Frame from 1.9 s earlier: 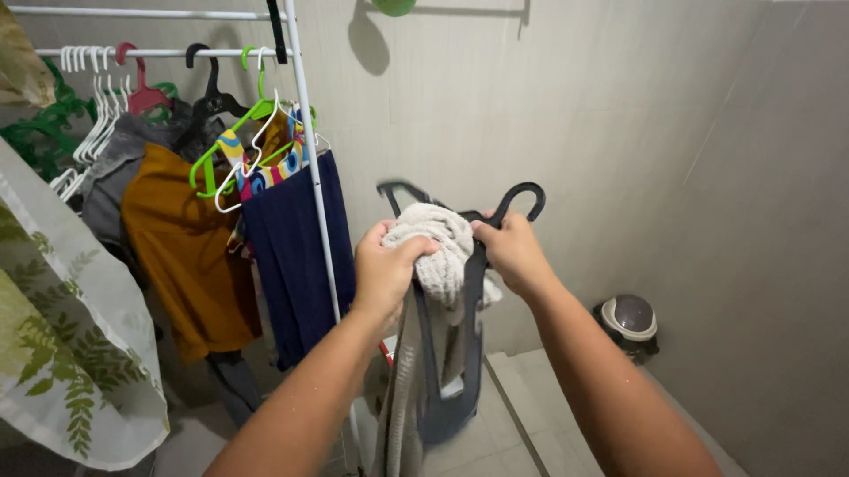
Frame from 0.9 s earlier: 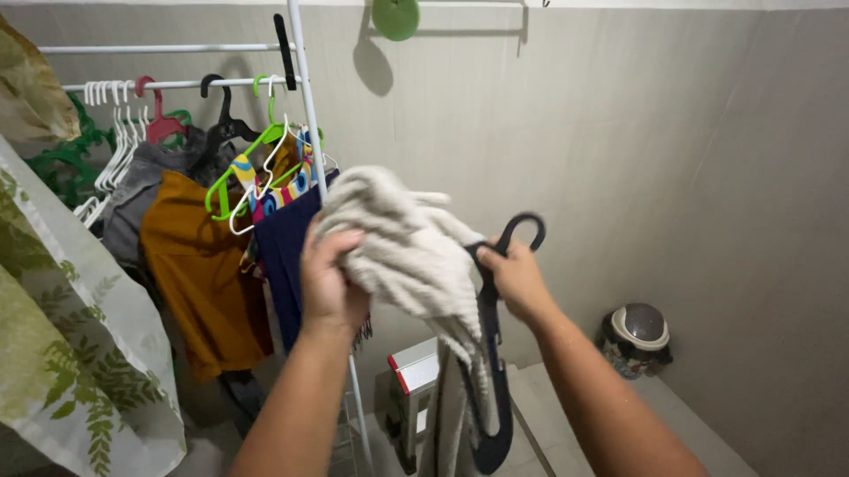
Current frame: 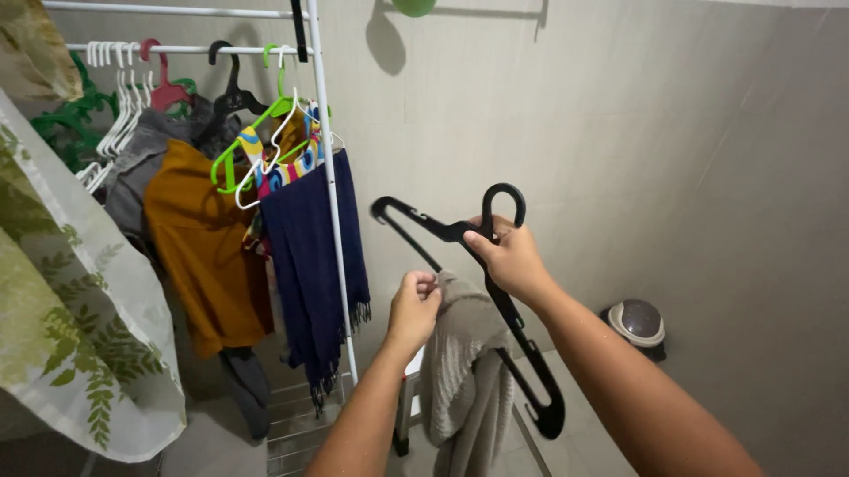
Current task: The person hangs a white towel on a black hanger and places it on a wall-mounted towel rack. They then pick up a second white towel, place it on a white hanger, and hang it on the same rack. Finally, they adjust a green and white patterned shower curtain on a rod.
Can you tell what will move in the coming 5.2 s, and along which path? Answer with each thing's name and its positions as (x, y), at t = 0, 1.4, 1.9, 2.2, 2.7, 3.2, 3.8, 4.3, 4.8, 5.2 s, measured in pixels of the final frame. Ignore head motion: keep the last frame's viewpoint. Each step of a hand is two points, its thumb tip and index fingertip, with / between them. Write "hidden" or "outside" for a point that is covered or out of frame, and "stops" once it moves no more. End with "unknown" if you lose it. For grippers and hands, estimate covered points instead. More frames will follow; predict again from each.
black plastic hanger: (471, 252) (504, 263) (512, 264) (505, 238) (457, 247) (446, 237) (420, 232) (422, 222) (437, 238) (429, 207)
white ribbed towel: (467, 364) (472, 354) (464, 342) (466, 350) (448, 363) (427, 366) (446, 360) (441, 362) (444, 364) (466, 347)
left hand: (438, 288)/(432, 279) (489, 343)/(477, 317) (453, 255)/(464, 263) (413, 337)/(421, 334) (462, 314)/(463, 283) (450, 289)/(451, 278) (448, 288)/(436, 274) (448, 282)/(448, 262) (446, 290)/(450, 274) (446, 267)/(448, 253)
right hand: (469, 235)/(470, 230) (490, 235)/(492, 231) (508, 235)/(513, 233) (500, 200)/(503, 196) (455, 244)/(455, 232) (476, 239)/(496, 211) (495, 279)/(512, 268) (516, 271)/(520, 266) (517, 256)/(519, 269) (578, 226)/(568, 235)

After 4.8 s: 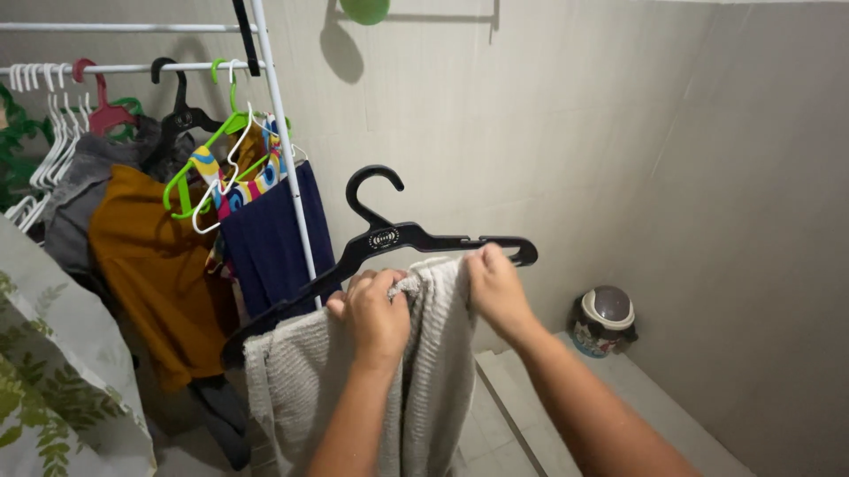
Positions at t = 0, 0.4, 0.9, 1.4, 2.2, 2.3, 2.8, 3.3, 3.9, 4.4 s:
black plastic hanger: (387, 242) (377, 212) (423, 207) (409, 193) (388, 181) (398, 192) (421, 171) (445, 196) (459, 190) (450, 209)
white ribbed towel: (405, 371) (424, 351) (435, 340) (441, 326) (393, 340) (380, 351) (409, 353) (463, 343) (437, 334) (451, 339)
left hand: (401, 295)/(403, 279) (399, 271)/(400, 258) (430, 253)/(441, 239) (420, 249)/(431, 234) (398, 250)/(413, 237) (395, 251)/(413, 241) (359, 220)/(349, 208) (399, 219)/(392, 240) (360, 229)/(348, 240) (386, 202)/(376, 218)
right hand: (470, 254)/(473, 267) (523, 219)/(514, 228) (511, 224)/(483, 230) (504, 213)/(503, 208) (476, 221)/(482, 211) (441, 207)/(458, 169) (443, 192)/(464, 182) (469, 214)/(491, 211) (475, 208)/(496, 215) (472, 226)/(493, 219)

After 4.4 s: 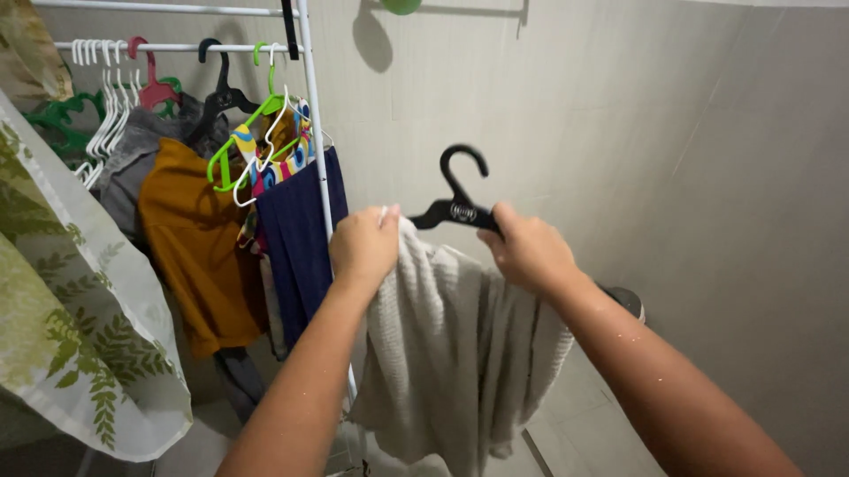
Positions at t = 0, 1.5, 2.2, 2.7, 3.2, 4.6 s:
black plastic hanger: (460, 216) (467, 191) (453, 205) (460, 195) (478, 192) (504, 73)
white ribbed towel: (458, 344) (461, 354) (449, 346) (453, 342) (460, 333) (475, 196)
left hand: (396, 206)/(386, 222) (374, 260)/(352, 238) (418, 237)/(399, 219) (421, 228)/(394, 222) (426, 227)/(403, 221) (470, 118)/(460, 94)
right hand: (482, 233)/(502, 227) (488, 206)/(512, 205) (462, 223)/(491, 212) (565, 228)/(568, 234) (558, 228)/(570, 234) (523, 103)/(533, 75)

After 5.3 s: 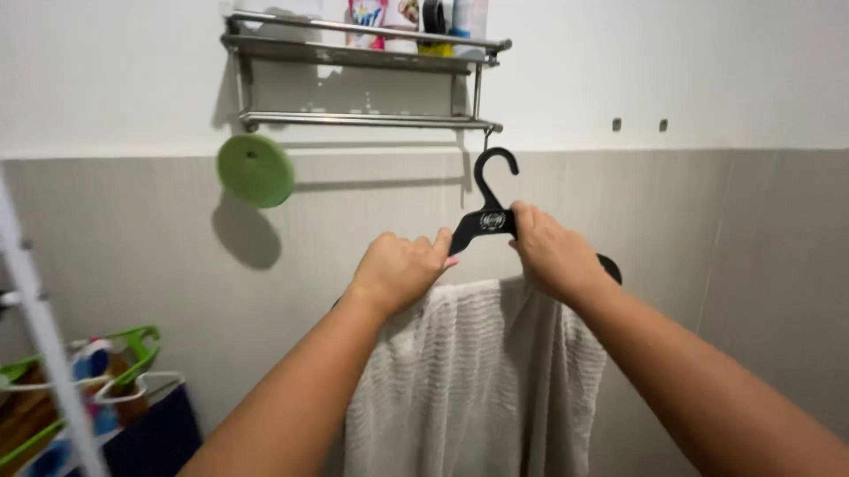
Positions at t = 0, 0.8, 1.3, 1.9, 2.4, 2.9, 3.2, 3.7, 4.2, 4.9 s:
black plastic hanger: (491, 225) (482, 204) (496, 217) (549, 231) stops
white ribbed towel: (471, 378) (457, 352) (468, 356) (549, 364) stops
left hand: (453, 266)/(437, 241) (441, 241)/(422, 226) (451, 253)/(440, 233) (441, 329)/(423, 293) outside/(399, 428) outside outside outside unknown
right hand: (511, 243)/(519, 213) (489, 222)/(487, 195) (499, 240)/(494, 210) (477, 326)/(472, 276) (469, 470)/(452, 408) outside outside outside unknown

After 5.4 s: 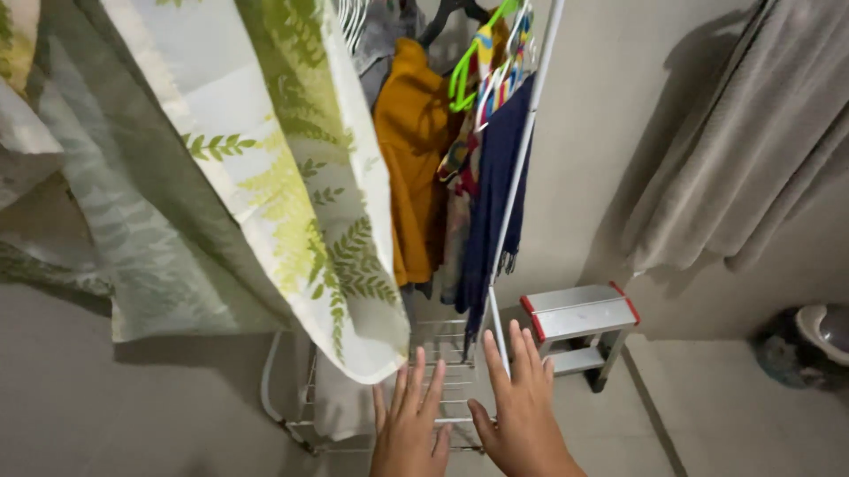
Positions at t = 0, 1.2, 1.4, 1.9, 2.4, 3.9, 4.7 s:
white ribbed towel: (342, 400) (342, 400) (342, 400) (342, 400) (342, 400) (585, 370) (603, 331)
left hand: (446, 427)/(440, 360) (390, 437)/(374, 381) (390, 432)/(371, 380) (388, 417)/(369, 386) (391, 435)/(374, 401) (623, 403)/(603, 344) (676, 284)/(658, 248)
right hand: (471, 404)/(485, 328) (412, 424)/(420, 372) (403, 417)/(418, 372) (395, 416)/(411, 377) (401, 424)/(420, 377) (647, 309)/(627, 300) (651, 232)/(669, 168)

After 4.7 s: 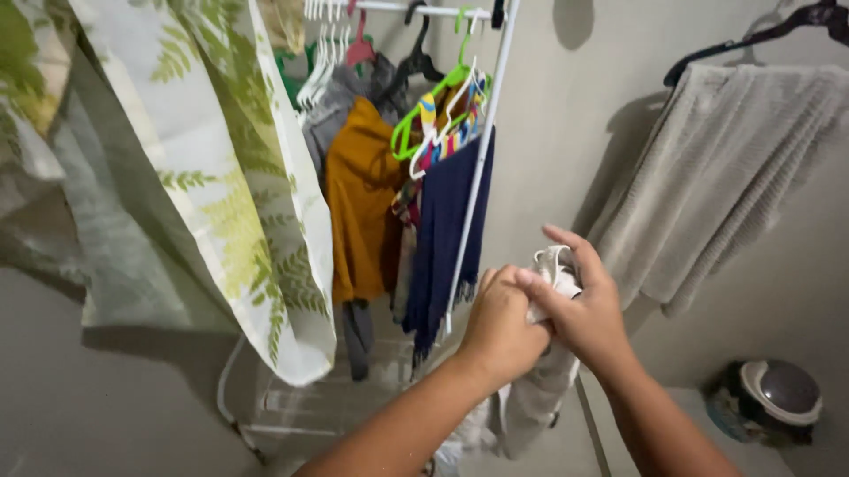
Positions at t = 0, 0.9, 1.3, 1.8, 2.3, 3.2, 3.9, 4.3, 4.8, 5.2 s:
white ribbed towel: (531, 364) (421, 242) (386, 238) (319, 251) (313, 258) (327, 249) (340, 239) (347, 231) (356, 222) (364, 221)
thin white hanger: hidden hidden hidden hidden hidden (319, 124) (325, 124) (317, 116) (332, 103) (317, 103)
green and white leaf-patterned shower curtain: (179, 179) (179, 179) (179, 73) (118, 81) (109, 56) stops
left hand: (547, 319)/(538, 291) (403, 136)/(391, 87) (290, 158)/(292, 92) (242, 143)/(246, 126) (289, 165)/(280, 145) (306, 122)/(302, 118) (315, 113)/(316, 117) (302, 106)/(303, 111) (321, 90)/(321, 93) (293, 97)/(290, 98)
right hand: (524, 277)/(546, 233) (437, 158)/(431, 136) (374, 175)/(370, 115) (310, 193)/(305, 133) (316, 198)/(318, 141) (328, 182)/(333, 127) (338, 176)/(342, 124) (344, 171)/(347, 117) (351, 168)/(355, 112) (357, 166)/(361, 111)

